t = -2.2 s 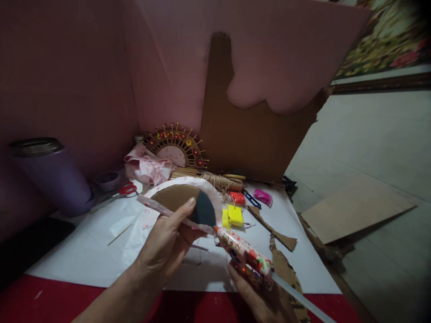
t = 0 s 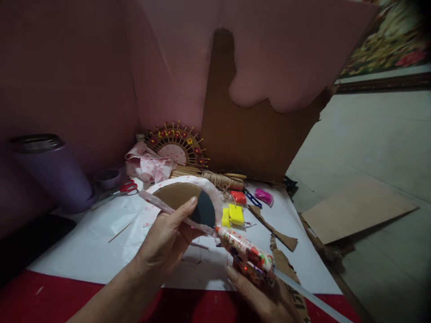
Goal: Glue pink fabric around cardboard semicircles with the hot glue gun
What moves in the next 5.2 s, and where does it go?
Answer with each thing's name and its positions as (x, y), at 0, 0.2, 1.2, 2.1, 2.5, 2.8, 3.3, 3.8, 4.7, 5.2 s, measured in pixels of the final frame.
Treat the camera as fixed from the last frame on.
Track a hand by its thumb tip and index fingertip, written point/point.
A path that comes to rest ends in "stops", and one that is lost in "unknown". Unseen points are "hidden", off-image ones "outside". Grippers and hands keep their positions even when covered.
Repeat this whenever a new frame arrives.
cardboard semicircle with pink fabric: (186, 196) (186, 197) (190, 199) (192, 200) (191, 199) (188, 197) (193, 200) stops
floral hot glue gun: (247, 252) (248, 251) (252, 247) (253, 245) (250, 248) (248, 251) (251, 247) stops
left hand: (198, 201)/(204, 199) (198, 201)/(204, 199) (205, 204)/(211, 202) (206, 206)/(210, 201) (204, 205)/(210, 201) (202, 202)/(207, 198) (206, 208)/(212, 205) (206, 207)/(209, 204) (210, 209)/(216, 210) (210, 209)/(215, 209)
right hand: (228, 314)/(227, 267) (230, 318)/(230, 270) (235, 291)/(228, 259) (236, 291)/(228, 261) (233, 304)/(227, 264) (235, 308)/(228, 267) (238, 278)/(231, 254) (236, 286)/(230, 260) (240, 295)/(231, 262) (239, 292)/(230, 262)

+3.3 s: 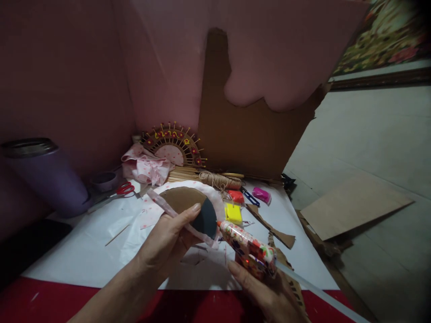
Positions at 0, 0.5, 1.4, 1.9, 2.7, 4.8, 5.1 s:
cardboard semicircle with pink fabric: (189, 201) (189, 201) (192, 204) (190, 203) (188, 202) (174, 196) (175, 196)
floral hot glue gun: (249, 246) (248, 244) (250, 245) (249, 245) (246, 246) (313, 258) (305, 251)
cardboard scrap with printed characters: (287, 278) (287, 278) (287, 278) (287, 278) (287, 278) (287, 278) (278, 260)
left hand: (203, 208)/(209, 205) (202, 208)/(206, 204) (207, 209)/(213, 210) (207, 209)/(211, 209) (203, 208)/(206, 202) (185, 199)/(188, 192) (185, 199)/(189, 192)
right hand: (236, 277)/(229, 253) (234, 285)/(228, 259) (238, 294)/(229, 261) (237, 291)/(228, 261) (234, 262)/(228, 258) (305, 265)/(303, 290) unknown

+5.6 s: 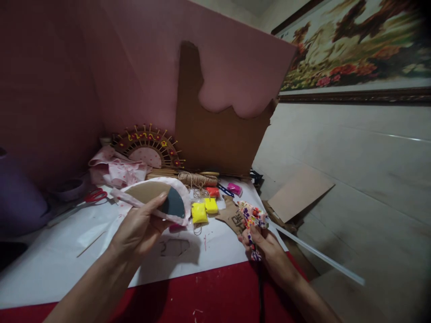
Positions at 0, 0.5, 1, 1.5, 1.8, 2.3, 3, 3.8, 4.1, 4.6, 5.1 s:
cardboard semicircle with pink fabric: (156, 196) (156, 195) (156, 196) (156, 195) (157, 196) (166, 199) (165, 195) (167, 197) (167, 198) stops
floral hot glue gun: (253, 219) (247, 229) (245, 221) (248, 228) (244, 227) stops
cardboard scrap with printed characters: (233, 216) (227, 206) stops
left hand: (166, 198)/(169, 192) (167, 198)/(170, 191) (167, 199)/(170, 192) (166, 199)/(169, 192) (167, 199)/(169, 192) (173, 201)/(177, 193) (175, 196)/(179, 190) (178, 197)/(181, 193) (180, 197)/(181, 197) (176, 200)/(177, 198) (174, 204)/(176, 198)
right hand: (250, 224)/(249, 240) (252, 239)/(250, 228) (250, 228)/(245, 219) (254, 236)/(251, 226) (249, 234)/(245, 226) (230, 224)/(226, 219) (193, 230)/(197, 236) (193, 226)/(198, 235) (193, 225)/(195, 235) (197, 223)/(193, 232) (201, 237)/(189, 230)

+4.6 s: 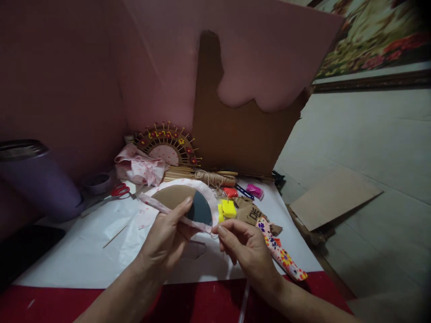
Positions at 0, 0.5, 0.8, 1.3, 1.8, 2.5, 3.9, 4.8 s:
cardboard semicircle with pink fabric: (183, 199) (184, 201) (184, 200) (189, 200) (194, 202) (195, 204) (194, 205) (186, 201)
left hand: (195, 201)/(196, 199) (192, 204)/(195, 199) (193, 206)/(195, 200) (197, 200)/(199, 195) (203, 203)/(210, 199) (209, 205)/(215, 206) (212, 208)/(215, 206) (197, 208)/(200, 201)
right hand: (217, 228)/(212, 237) (221, 243)/(208, 235) (219, 249)/(207, 237) (220, 225)/(219, 240) (225, 228)/(227, 249) (231, 220)/(222, 242) (221, 225)/(226, 253) (276, 248)/(270, 235)

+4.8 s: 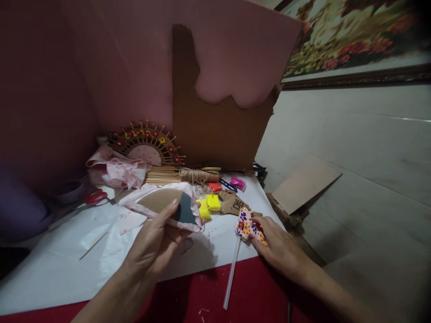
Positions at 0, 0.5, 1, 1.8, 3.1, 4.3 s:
floral hot glue gun: (248, 227) (275, 219) (240, 255) (233, 253) (272, 240) (228, 214)
left hand: (179, 206)/(181, 199) (176, 204)/(180, 201) (188, 205)/(189, 203) (188, 204)/(190, 205) (184, 206)/(188, 203) (182, 205)/(188, 198)
right hand: (255, 234)/(250, 223) (262, 227)/(257, 237) (234, 277)/(231, 264) (227, 268)/(222, 247) (251, 250)/(242, 248) (203, 235)/(203, 246)

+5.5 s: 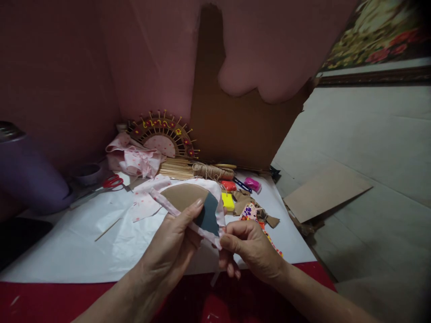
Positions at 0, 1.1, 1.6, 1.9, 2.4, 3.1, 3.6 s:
left hand: (204, 200)/(213, 199) (203, 199)/(206, 199) (209, 204)/(211, 215) (208, 206)/(212, 205) (207, 200)/(209, 199) (208, 199)/(209, 199) (199, 201)/(202, 194)
right hand: (220, 236)/(225, 252) (217, 242)/(218, 251) (213, 233)/(218, 251) (245, 218)/(224, 252) (221, 229)/(225, 245) (216, 225)/(222, 259) (262, 213)/(246, 247)

